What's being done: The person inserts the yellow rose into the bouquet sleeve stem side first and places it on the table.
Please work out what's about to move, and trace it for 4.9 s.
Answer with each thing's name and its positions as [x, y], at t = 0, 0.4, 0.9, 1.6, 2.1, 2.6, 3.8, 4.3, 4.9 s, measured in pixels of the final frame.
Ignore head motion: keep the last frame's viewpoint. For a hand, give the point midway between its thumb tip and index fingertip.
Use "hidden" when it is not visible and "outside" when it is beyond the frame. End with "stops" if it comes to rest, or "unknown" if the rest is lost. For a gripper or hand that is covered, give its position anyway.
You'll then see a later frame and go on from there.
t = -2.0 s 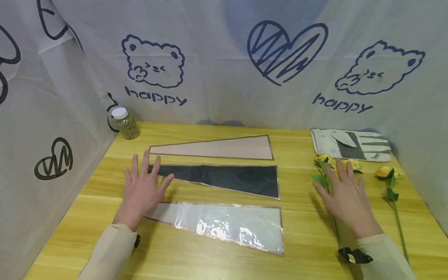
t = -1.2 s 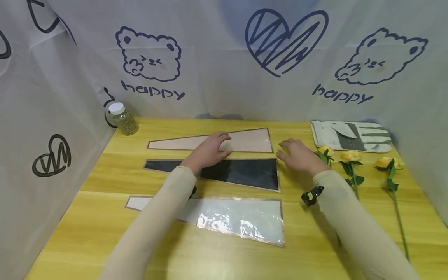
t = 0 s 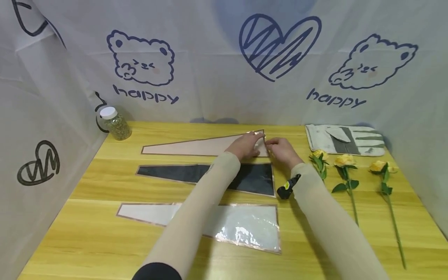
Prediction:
yellow rose with stem: [322, 173] [322, 173] [322, 173] [322, 173] [322, 173] [322, 173] [325, 180] [330, 141] [334, 112]
right hand: [263, 145] [263, 146] [268, 148] [269, 147] [270, 147] [289, 143] [317, 195] [312, 160] [307, 128]

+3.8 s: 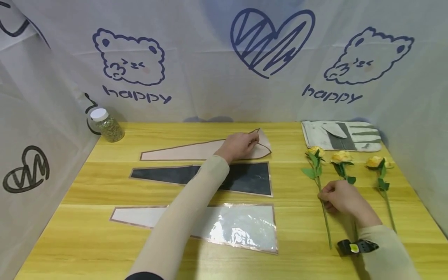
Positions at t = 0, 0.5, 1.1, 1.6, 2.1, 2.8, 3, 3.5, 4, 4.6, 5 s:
yellow rose with stem: [319, 183] [322, 145] [325, 115] [318, 115] [303, 123] [301, 127] [302, 125] [291, 132] [289, 131] [282, 134] [269, 140]
left hand: [253, 143] [254, 143] [255, 143] [256, 144] [258, 143] [261, 139] [261, 139] [264, 136] [265, 137] stops
right hand: [313, 193] [308, 158] [303, 125] [298, 121] [284, 129] [288, 127] [290, 126] [286, 128] [294, 127] [295, 128] [281, 132]

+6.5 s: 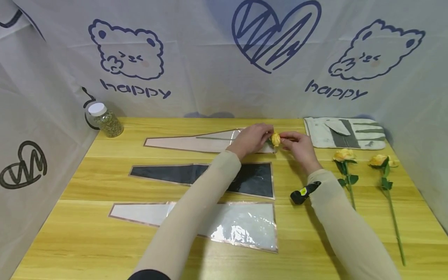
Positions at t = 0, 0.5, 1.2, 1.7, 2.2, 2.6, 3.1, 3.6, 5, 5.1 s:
yellow rose with stem: [272, 140] [272, 139] [270, 143] [271, 145] [269, 144] [269, 144] [265, 143] [264, 144] [245, 145] [245, 145]
left hand: [268, 136] [267, 136] [266, 136] [267, 137] [267, 137] [270, 135] [269, 142] [268, 142] [258, 140] [254, 141]
right hand: [277, 137] [277, 137] [276, 138] [273, 140] [271, 139] [272, 142] [271, 147] [271, 146] [283, 150] [285, 153]

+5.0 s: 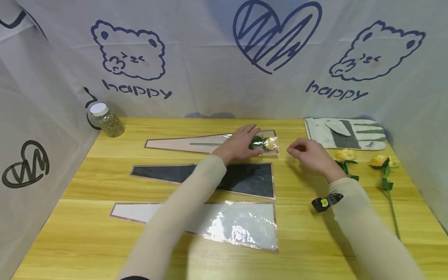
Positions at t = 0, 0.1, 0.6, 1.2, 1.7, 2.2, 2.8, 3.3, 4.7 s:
black bouquet sleeve: [188, 172] [188, 172] [188, 172] [188, 172] [207, 178] stops
left hand: [258, 140] [255, 141] [258, 169] [259, 182] [261, 181] [261, 180] [263, 177] [266, 174] [265, 171]
right hand: [283, 150] [286, 154] [277, 177] [272, 178] [271, 177] [270, 177] [270, 177] [268, 179] [268, 181]

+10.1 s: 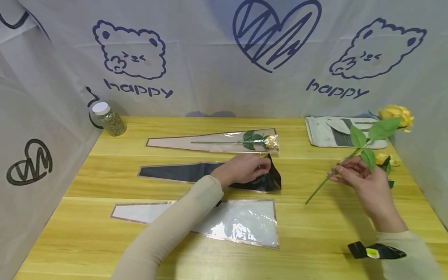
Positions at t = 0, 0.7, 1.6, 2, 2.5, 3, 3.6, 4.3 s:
yellow rose with stem: [354, 154] [340, 148] [318, 151] [312, 154] [305, 159] [304, 163] [299, 163] [292, 161]
left hand: [262, 171] [263, 172] [269, 169] [269, 165] [269, 162] [270, 163] [272, 163] [275, 161]
right hand: [329, 166] [312, 152] [292, 156] [292, 154] [290, 156] [294, 155] [295, 153] [291, 154]

